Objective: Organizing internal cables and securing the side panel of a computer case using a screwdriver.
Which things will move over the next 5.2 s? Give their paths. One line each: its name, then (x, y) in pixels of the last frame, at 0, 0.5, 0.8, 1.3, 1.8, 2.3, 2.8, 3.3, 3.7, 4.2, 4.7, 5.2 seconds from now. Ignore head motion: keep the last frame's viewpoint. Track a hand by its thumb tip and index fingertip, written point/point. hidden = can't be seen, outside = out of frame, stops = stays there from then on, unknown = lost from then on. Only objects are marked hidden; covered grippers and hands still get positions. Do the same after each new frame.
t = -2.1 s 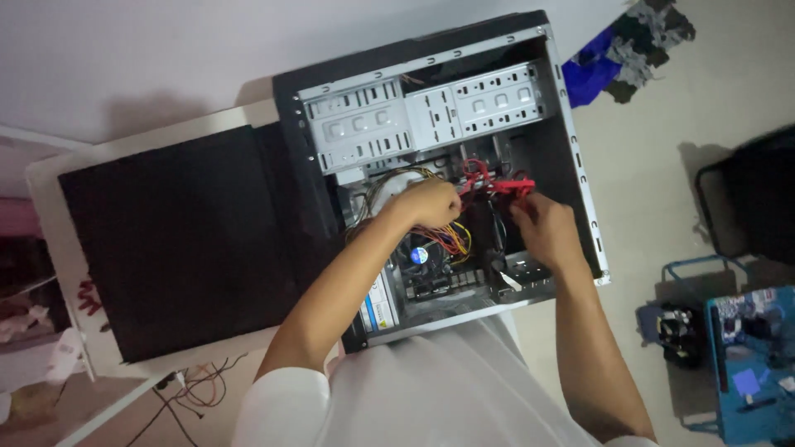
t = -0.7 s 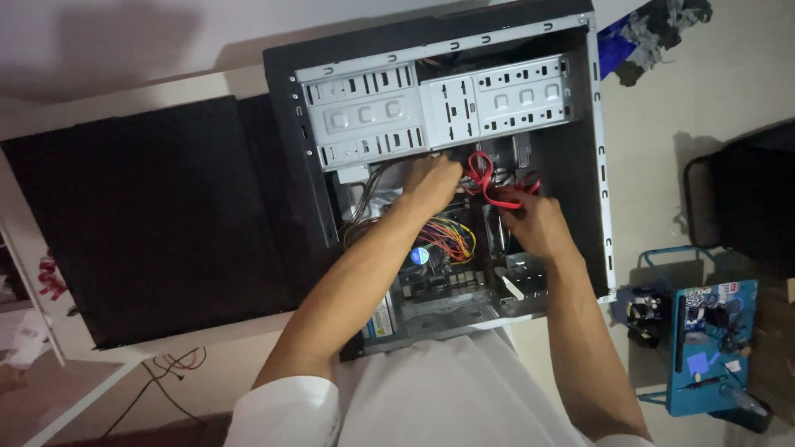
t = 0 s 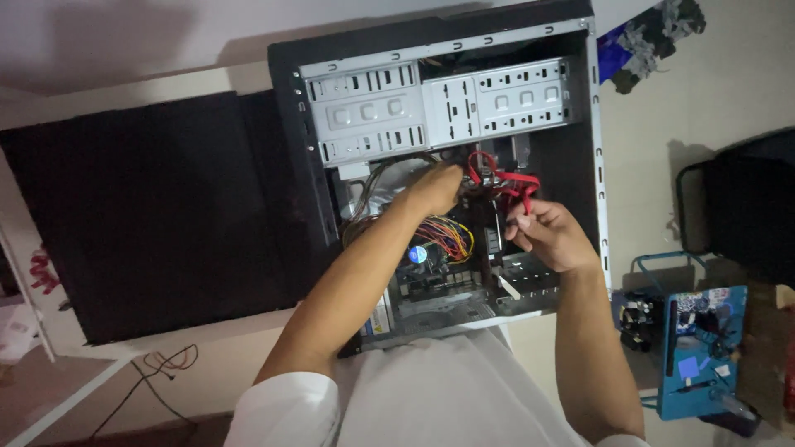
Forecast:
red SATA cable: (503, 179) (506, 176) (506, 173) (477, 195) stops
left hand: (459, 198)/(455, 189) (455, 202)/(452, 195) (456, 199)/(454, 196) (458, 192)/(462, 192) (456, 193)/(459, 193) (459, 195)/(460, 192) (454, 201)/(456, 195) (448, 198)/(448, 191) (449, 200)/(452, 194) (458, 202)/(452, 186) (456, 212)/(452, 199) (463, 211)/(458, 206)
right hand: (517, 219)/(510, 218) (523, 218)/(518, 223) (516, 207)/(518, 206) (478, 209)/(483, 199) (469, 207)/(474, 195) (473, 210)/(478, 199) (467, 215)/(478, 212) (475, 204)/(479, 203) (472, 205)/(479, 202) (471, 210)/(477, 200) (462, 216)/(468, 210) (474, 214)/(472, 208)

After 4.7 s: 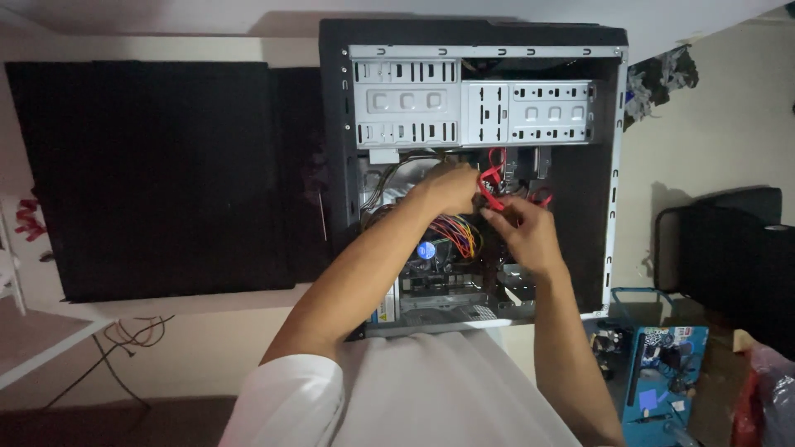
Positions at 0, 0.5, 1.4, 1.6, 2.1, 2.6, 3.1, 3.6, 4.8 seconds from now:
left hand: (470, 213)/(467, 201) (480, 213)/(475, 207) (480, 212)/(480, 210) (480, 211)/(480, 208) (484, 210)/(481, 199) (461, 201)/(469, 178) (469, 215)/(464, 194) (480, 198)/(476, 190) (471, 206)/(466, 180)
right hand: (481, 216)/(487, 211) (493, 215)/(492, 210) (491, 212)/(490, 208) (494, 213)/(493, 207) (490, 208)/(494, 205) (486, 211)/(493, 210) (501, 208)/(500, 199) (491, 209)/(495, 195) (523, 213)/(530, 210)

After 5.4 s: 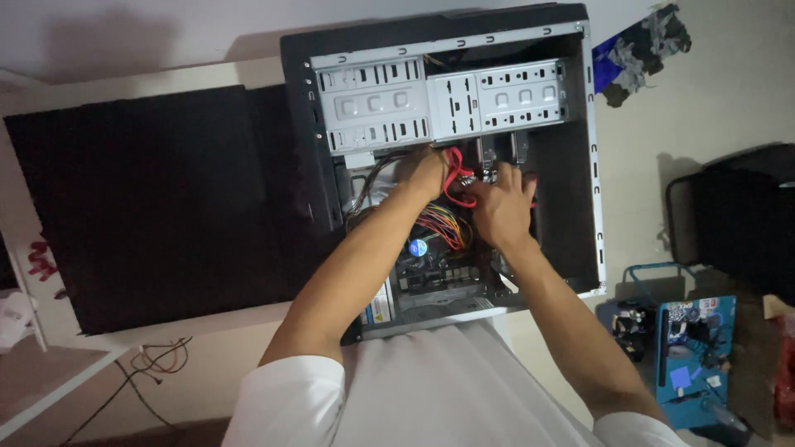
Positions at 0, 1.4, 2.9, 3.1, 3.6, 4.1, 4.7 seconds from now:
red SATA cable: (455, 186) (448, 186) (444, 184) (442, 184) (442, 176) (443, 179) (445, 187)
left hand: (447, 174)/(438, 162) (443, 192)/(438, 187) (446, 194)/(441, 176) (445, 185)/(439, 189) (443, 184)/(439, 185) (434, 183)/(434, 188) (429, 180)/(433, 187)
right hand: (474, 200)/(470, 196) (477, 203)/(475, 196) (473, 203)/(479, 196) (474, 202)/(470, 210) (458, 204)/(470, 183) (463, 200)/(464, 190) (471, 205)/(467, 196)

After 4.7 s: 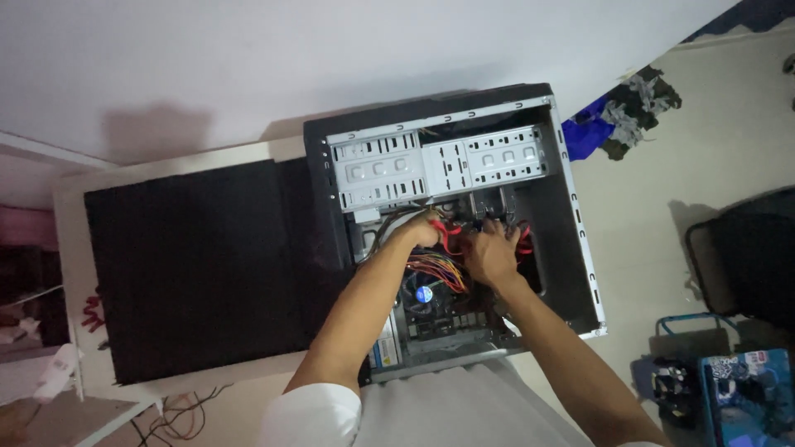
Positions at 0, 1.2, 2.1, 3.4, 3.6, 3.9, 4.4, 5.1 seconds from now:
left hand: (434, 233)/(438, 239) (450, 246)/(448, 241) (456, 250)/(455, 249) (447, 236)/(444, 229) (443, 239)/(443, 234) (443, 237)/(443, 233) (437, 235)/(440, 232) (436, 235)/(442, 227)

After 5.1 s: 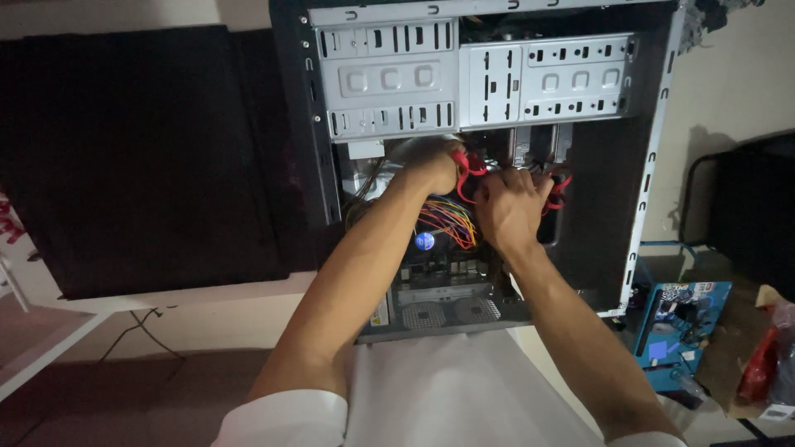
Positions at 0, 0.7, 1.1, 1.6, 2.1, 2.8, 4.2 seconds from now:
left hand: (451, 173)/(458, 160) (453, 171)/(462, 154) (456, 172)/(463, 151) (456, 167)/(462, 155) (464, 160)/(459, 161) (441, 189)/(440, 170) (428, 179)/(428, 176)
right hand: (485, 189)/(488, 189) (482, 193)/(485, 192) (481, 195)/(485, 195) (478, 194)/(481, 195) (475, 193)/(479, 191) (628, 257)/(626, 252) (621, 254)/(616, 247)

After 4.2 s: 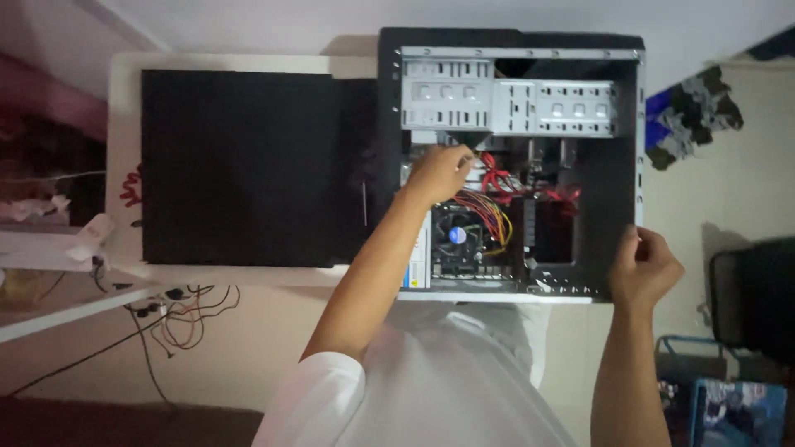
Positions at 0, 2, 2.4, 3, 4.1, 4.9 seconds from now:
multicolored power cable bundle: (479, 209) (461, 198) stops
black-handled screwdriver: (366, 221) (366, 221) (366, 221) (366, 221) (377, 257) (345, 310)
left hand: (472, 162)/(471, 165) (354, 316)/(329, 307) (296, 277)/(278, 273) (315, 236)/(318, 225) (370, 200)/(371, 197) (243, 253)/(249, 262)

